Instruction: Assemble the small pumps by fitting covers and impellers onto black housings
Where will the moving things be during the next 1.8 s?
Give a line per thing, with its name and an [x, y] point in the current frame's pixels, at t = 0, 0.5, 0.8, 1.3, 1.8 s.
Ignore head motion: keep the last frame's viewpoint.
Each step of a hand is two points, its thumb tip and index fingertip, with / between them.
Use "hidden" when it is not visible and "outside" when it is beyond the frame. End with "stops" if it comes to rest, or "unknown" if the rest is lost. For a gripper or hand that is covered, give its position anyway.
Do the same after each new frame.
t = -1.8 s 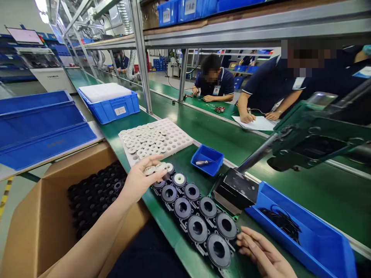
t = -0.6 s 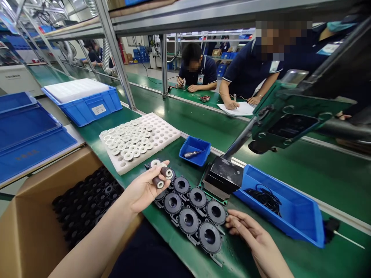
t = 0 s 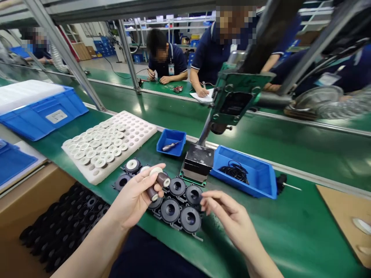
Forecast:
pair of white impellers with dark magnets: [158, 184] [251, 245] [190, 196] [156, 176] [186, 187]
left hand: [158, 172]/[162, 165] [243, 218]/[243, 211] [192, 193]/[189, 180] [164, 177]/[164, 167] [184, 173]/[187, 171]
right hand: [208, 198]/[202, 196] [237, 203]/[229, 202] [234, 204]/[228, 201] [229, 199]/[223, 197] [228, 200]/[222, 199]

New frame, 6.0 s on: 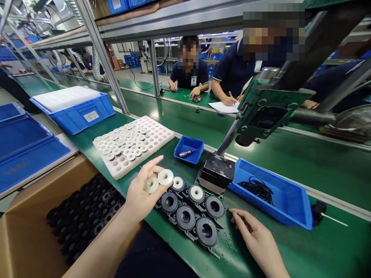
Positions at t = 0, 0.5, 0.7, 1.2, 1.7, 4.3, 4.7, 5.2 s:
pair of white impellers with dark magnets: [159, 181] [176, 185] [194, 201] [273, 264] [203, 200] [211, 220] stops
pair of white impellers with dark magnets: hidden hidden hidden hidden hidden [133, 171] [156, 183] [158, 188]
left hand: [166, 180]/[162, 158] [177, 175]/[183, 168] [199, 186]/[203, 179] [283, 235]/[287, 227] [221, 206]/[216, 192] [138, 162]/[134, 163] [169, 185]/[161, 179] [164, 187]/[160, 170]
right hand: [233, 215]/[229, 212] [233, 216]/[227, 213] [234, 217]/[227, 215] [235, 223]/[231, 224] [229, 224]/[225, 222] unknown

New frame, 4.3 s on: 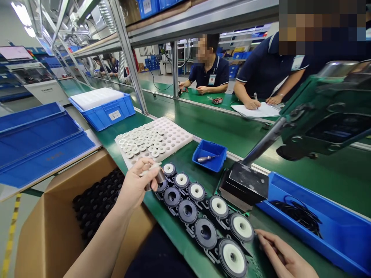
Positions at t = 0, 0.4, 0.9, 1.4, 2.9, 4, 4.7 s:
pair of white impellers with dark magnets: [153, 175] [176, 189] [179, 194] [174, 188] [189, 194] [191, 231] [182, 208]
left hand: [159, 166]/[154, 166] [192, 196]/[182, 188] [184, 196]/[184, 178] [175, 176]/[182, 171] [190, 185]/[200, 181] [211, 242]/[219, 228] [199, 207]/[204, 201]

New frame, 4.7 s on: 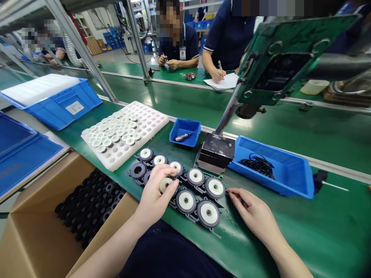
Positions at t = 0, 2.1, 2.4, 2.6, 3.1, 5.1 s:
pair of white impellers with dark magnets: [167, 185] [179, 193] stops
bunch of three white impellers with dark magnets: hidden [122, 138] [118, 139] [125, 143] [165, 176] [159, 230]
left hand: [175, 180]/[179, 173] [126, 136]/[124, 137] [123, 134]/[120, 138] [130, 142]/[123, 144] [172, 177]/[162, 174] [152, 213]/[158, 221]

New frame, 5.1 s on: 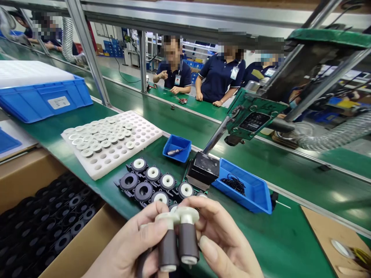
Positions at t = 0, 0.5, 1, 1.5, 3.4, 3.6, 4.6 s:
bunch of three white impellers with dark magnets: [174, 236] [145, 209] [134, 199] [123, 164] [120, 133] [126, 133] hidden
left hand: [171, 218]/[169, 228] [153, 210]/[151, 196] [142, 201]/[142, 190] [127, 164]/[130, 155] [125, 135]/[123, 128] [129, 136]/[131, 131] [119, 146]/[119, 127]
right hand: [206, 244]/[186, 201] [153, 215]/[151, 195] [142, 204]/[141, 187] [142, 169]/[146, 161] [156, 237]/[145, 227] [177, 232]/[165, 222] [214, 226]/[205, 208]

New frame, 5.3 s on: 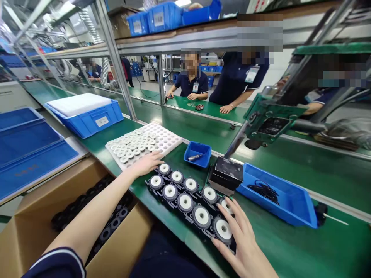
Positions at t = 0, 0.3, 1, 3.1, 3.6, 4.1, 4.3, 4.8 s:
white foam tray of impellers: [143, 146] [141, 145] [124, 136] hidden hidden hidden hidden hidden
left hand: [158, 165]/[164, 163] [154, 158]/[162, 156] [146, 147]/[148, 146] unknown

